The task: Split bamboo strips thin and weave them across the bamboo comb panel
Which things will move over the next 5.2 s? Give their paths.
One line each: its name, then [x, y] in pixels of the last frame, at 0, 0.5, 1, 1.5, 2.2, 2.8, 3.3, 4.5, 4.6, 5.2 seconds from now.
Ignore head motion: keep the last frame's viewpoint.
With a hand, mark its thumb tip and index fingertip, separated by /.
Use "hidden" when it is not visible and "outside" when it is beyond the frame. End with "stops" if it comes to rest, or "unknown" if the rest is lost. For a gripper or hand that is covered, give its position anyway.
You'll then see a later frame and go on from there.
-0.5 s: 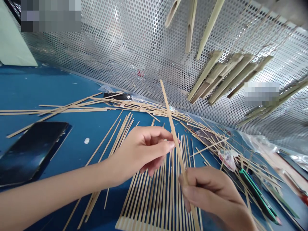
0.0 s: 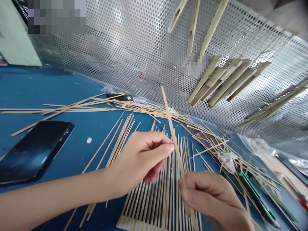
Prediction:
wide flat bamboo strip: [178, 153] [185, 153] [171, 166] [167, 146] [125, 93] [93, 119] [109, 116] [99, 127] stops
short thin bamboo strip: hidden hidden hidden hidden hidden hidden hidden [137, 137] [137, 137] [149, 154]
bunch of loose bamboo strips: [119, 144] [119, 144] [119, 144] [119, 144] [119, 144] [119, 144] [119, 144] [119, 144] [119, 144] [132, 158]
left hand: [172, 146]/[177, 157] [151, 110]/[154, 115] [162, 123]/[164, 127] [174, 140]/[170, 136] [123, 98]/[125, 98] [105, 119]/[103, 119] [110, 128]/[108, 129] [137, 154]/[134, 136] [137, 156]/[136, 138] [136, 164]/[138, 144]
right hand: [182, 190]/[195, 218] [193, 178]/[196, 208] [170, 157]/[170, 171] [167, 154]/[168, 167] [188, 128]/[188, 129] [189, 126]/[191, 124] [205, 143]/[205, 138] [197, 165]/[194, 155] [197, 166]/[194, 155] [198, 164]/[196, 156]

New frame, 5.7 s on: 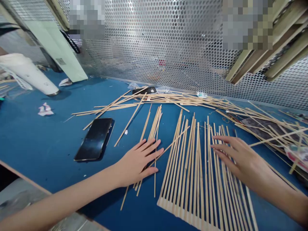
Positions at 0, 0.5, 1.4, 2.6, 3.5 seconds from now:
long thin bamboo strip: [143, 135] [143, 135] [143, 135] [143, 135] [138, 149]
short thin bamboo strip: [169, 146] [155, 154] [157, 142] [156, 143] hidden
bunch of loose bamboo strips: [151, 142] [145, 139] [143, 149] [149, 144] [150, 147]
left hand: [158, 170]/[166, 150] [148, 177]/[152, 150] [138, 173]/[145, 150] [146, 173]/[152, 146] [121, 179]/[130, 160]
right hand: [218, 153]/[210, 147] [163, 134]/[165, 135] [150, 140]/[149, 122] [161, 124]/[158, 121] [136, 117]/[139, 118]

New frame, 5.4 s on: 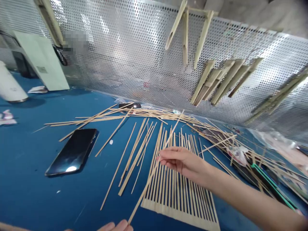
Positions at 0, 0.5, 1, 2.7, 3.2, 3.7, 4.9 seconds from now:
long thin bamboo strip: [157, 164] [168, 173] hidden [125, 138] [125, 152] [127, 153] [109, 164]
black smartphone with light blue edge: [130, 106] [130, 106] [130, 106] [130, 106] [129, 104] [129, 102] [99, 213]
right hand: [161, 153]/[159, 155] [197, 131]/[196, 131] [215, 134]/[213, 134] [130, 125]/[133, 122] unknown

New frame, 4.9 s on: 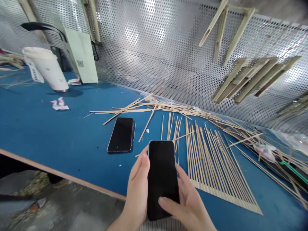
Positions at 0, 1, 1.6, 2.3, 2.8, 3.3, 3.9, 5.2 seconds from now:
black smartphone with light blue edge: [162, 180] [164, 169] [168, 164] [169, 170] [170, 170] [174, 170] [171, 161] [162, 163]
left hand: [148, 152]/[150, 146] [161, 142]/[162, 139] [168, 151]/[168, 143] [170, 153]/[171, 149] [170, 151]/[165, 144] [186, 172]/[169, 148] [173, 180]/[162, 154] [164, 183]/[151, 157]
right hand: [161, 197]/[167, 161] [176, 175]/[176, 149] [178, 187]/[179, 150] [184, 158]/[175, 155] [180, 156]/[175, 153] [191, 157]/[180, 155] [179, 149]/[177, 143] [168, 138]/[167, 136]

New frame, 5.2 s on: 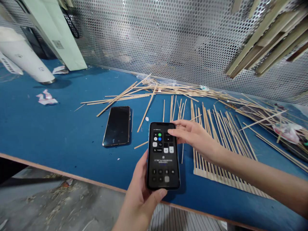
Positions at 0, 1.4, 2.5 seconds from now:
black smartphone with light blue edge: [163, 155] [169, 159] [147, 154]
left hand: [164, 183]/[150, 151] [160, 170]/[157, 154] [141, 177]/[124, 152]
right hand: [168, 129]/[167, 126] [177, 127]/[175, 131] [149, 141]/[143, 124]

